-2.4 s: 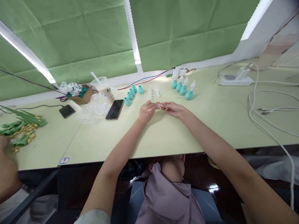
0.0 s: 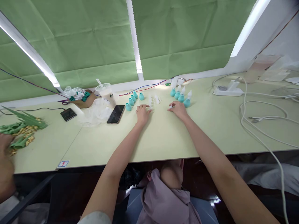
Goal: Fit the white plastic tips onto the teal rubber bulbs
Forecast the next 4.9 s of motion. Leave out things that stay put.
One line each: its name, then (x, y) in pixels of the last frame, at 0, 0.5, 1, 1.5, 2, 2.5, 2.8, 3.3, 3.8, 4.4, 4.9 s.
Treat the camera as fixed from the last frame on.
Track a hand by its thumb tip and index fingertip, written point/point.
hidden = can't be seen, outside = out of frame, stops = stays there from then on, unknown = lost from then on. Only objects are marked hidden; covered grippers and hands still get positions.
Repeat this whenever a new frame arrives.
white plastic connector: (149, 108) (149, 105) (146, 104) (148, 105) (155, 110) (155, 111) (155, 111) (155, 110) (156, 110) (156, 109) (154, 108)
left hand: (151, 110)/(149, 107) (151, 106)/(150, 104) (148, 103)/(151, 102) (149, 103)/(153, 104) (156, 108)/(158, 111) (156, 108)/(158, 112) (157, 108)/(159, 113) (157, 107)/(159, 112) (159, 109)/(161, 110) (158, 107)/(159, 110) (157, 109)/(157, 106)
right hand: (168, 110)/(169, 107) (163, 104)/(160, 103) (155, 104)/(155, 105) (156, 99)/(156, 100) (158, 107)/(159, 107) (158, 108)/(158, 109) (158, 108)/(158, 109) (158, 106)/(157, 104) (157, 109)/(158, 107) (166, 101)/(164, 100) (165, 105)/(166, 104)

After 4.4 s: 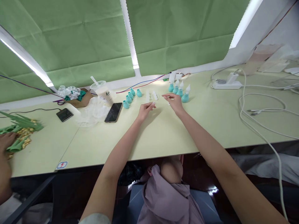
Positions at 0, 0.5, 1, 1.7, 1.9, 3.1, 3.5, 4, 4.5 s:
white plastic nozzle tip: (169, 104) (168, 103) (159, 103) (159, 102) (159, 103) (160, 107) (158, 106) (160, 104) (161, 104)
left hand: (155, 103)/(157, 107) (155, 106)/(155, 102) (157, 107)/(157, 103) (155, 104)/(156, 101) (156, 106)/(157, 103) (157, 109)/(159, 107) (156, 106)/(155, 103) (132, 100)/(135, 101) (119, 100)/(120, 102)
right hand: (164, 97)/(162, 96) (163, 102)/(164, 100) (157, 103)/(159, 101) (157, 103)/(157, 100) (158, 104)/(158, 103) (159, 108)/(160, 109) (157, 105)/(157, 104) (159, 103)/(159, 102) (160, 102)/(160, 101)

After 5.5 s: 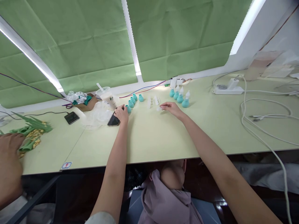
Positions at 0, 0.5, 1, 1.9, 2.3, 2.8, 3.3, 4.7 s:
teal rubber bulb: (128, 110) (137, 106) (151, 110) (153, 114) (153, 114) (154, 114) (153, 111) (167, 100)
white plastic nozzle tip: (161, 108) (161, 107) (160, 106) (158, 112) (158, 112) (160, 110) (150, 102) (169, 89)
white plastic connector: (158, 108) (159, 107) (157, 107) (156, 112) (156, 113) (157, 112) (151, 105) (169, 93)
left hand: (125, 106)/(125, 106) (140, 106)/(140, 103) (154, 111)/(154, 108) (157, 114)/(154, 113) (158, 115)/(154, 114) (158, 114)/(155, 113) (150, 106)/(154, 101) (148, 107)/(151, 108)
right hand: (161, 107)/(160, 107) (160, 106)/(157, 106) (155, 108)/(156, 106) (156, 112)/(154, 112) (155, 112)/(155, 112) (155, 112)/(153, 109) (151, 114)/(149, 106) (164, 101)/(164, 100)

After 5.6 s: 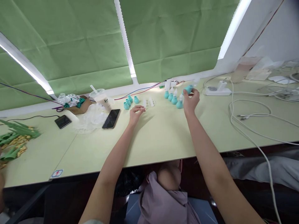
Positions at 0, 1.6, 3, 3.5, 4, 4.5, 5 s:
teal rubber bulb: (189, 90) (179, 93) hidden (178, 94) stops
white plastic nozzle tip: (196, 82) (179, 86) hidden (179, 87) stops
white plastic connector: (193, 85) (179, 90) hidden hidden hidden hidden hidden
white plastic nozzle tip: hidden hidden (140, 109) (144, 108) (147, 113) (150, 114) (149, 115)
left hand: (145, 108)/(145, 111) (148, 112)/(145, 100) (139, 108)/(139, 109) (145, 110)/(144, 108) (148, 115)/(147, 112) (149, 116)/(149, 114) (149, 116)/(149, 115)
right hand: (184, 91)/(187, 89) (177, 97)/(178, 92) (149, 105)/(151, 104) (149, 106)/(149, 107) (156, 104)/(154, 104) (150, 111)/(150, 111) (150, 113)/(150, 114)

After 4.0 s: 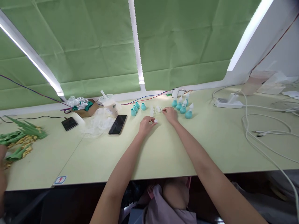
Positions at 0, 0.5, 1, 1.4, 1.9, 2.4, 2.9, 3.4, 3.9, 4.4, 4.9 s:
white plastic nozzle tip: (155, 121) (158, 122) (158, 124) (159, 124) (160, 125) (159, 124) (161, 122) (162, 120) (163, 121) stops
left hand: (157, 123)/(156, 120) (157, 124)/(157, 123) (157, 124)/(157, 123) (159, 124)/(159, 124) (159, 123)/(158, 127) (156, 122)/(157, 126) (158, 121)/(159, 122) (158, 120)/(159, 118) (157, 120)/(159, 119) stops
right hand: (164, 112)/(162, 111) (159, 119)/(159, 119) (159, 121)/(158, 122) (160, 123)/(160, 122) (161, 125)/(160, 124) (160, 124)/(160, 124) (161, 122)/(160, 121) (161, 120)/(161, 119) (159, 120)/(161, 121) stops

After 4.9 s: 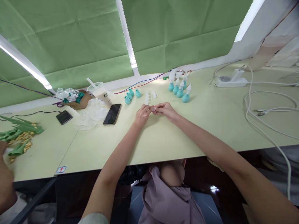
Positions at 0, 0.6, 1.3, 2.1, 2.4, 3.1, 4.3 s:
white plastic nozzle tip: (152, 109) (152, 105) (167, 101) (163, 103) (163, 103) (163, 103) hidden
white plastic connector: (147, 98) (147, 98) (147, 98) (147, 98) (148, 108) (149, 109) (151, 108)
left hand: (152, 109)/(154, 107) (152, 107)/(153, 102) (145, 106)/(144, 104) (147, 109)/(148, 102) (145, 108)/(146, 104) (148, 111)/(150, 107) (151, 111)/(152, 103)
right hand: (153, 108)/(154, 108) (153, 105)/(150, 107) (167, 101)/(165, 101) (164, 102)/(161, 98) (162, 101)/(158, 98) (151, 98)/(151, 101) (154, 108)/(153, 109)

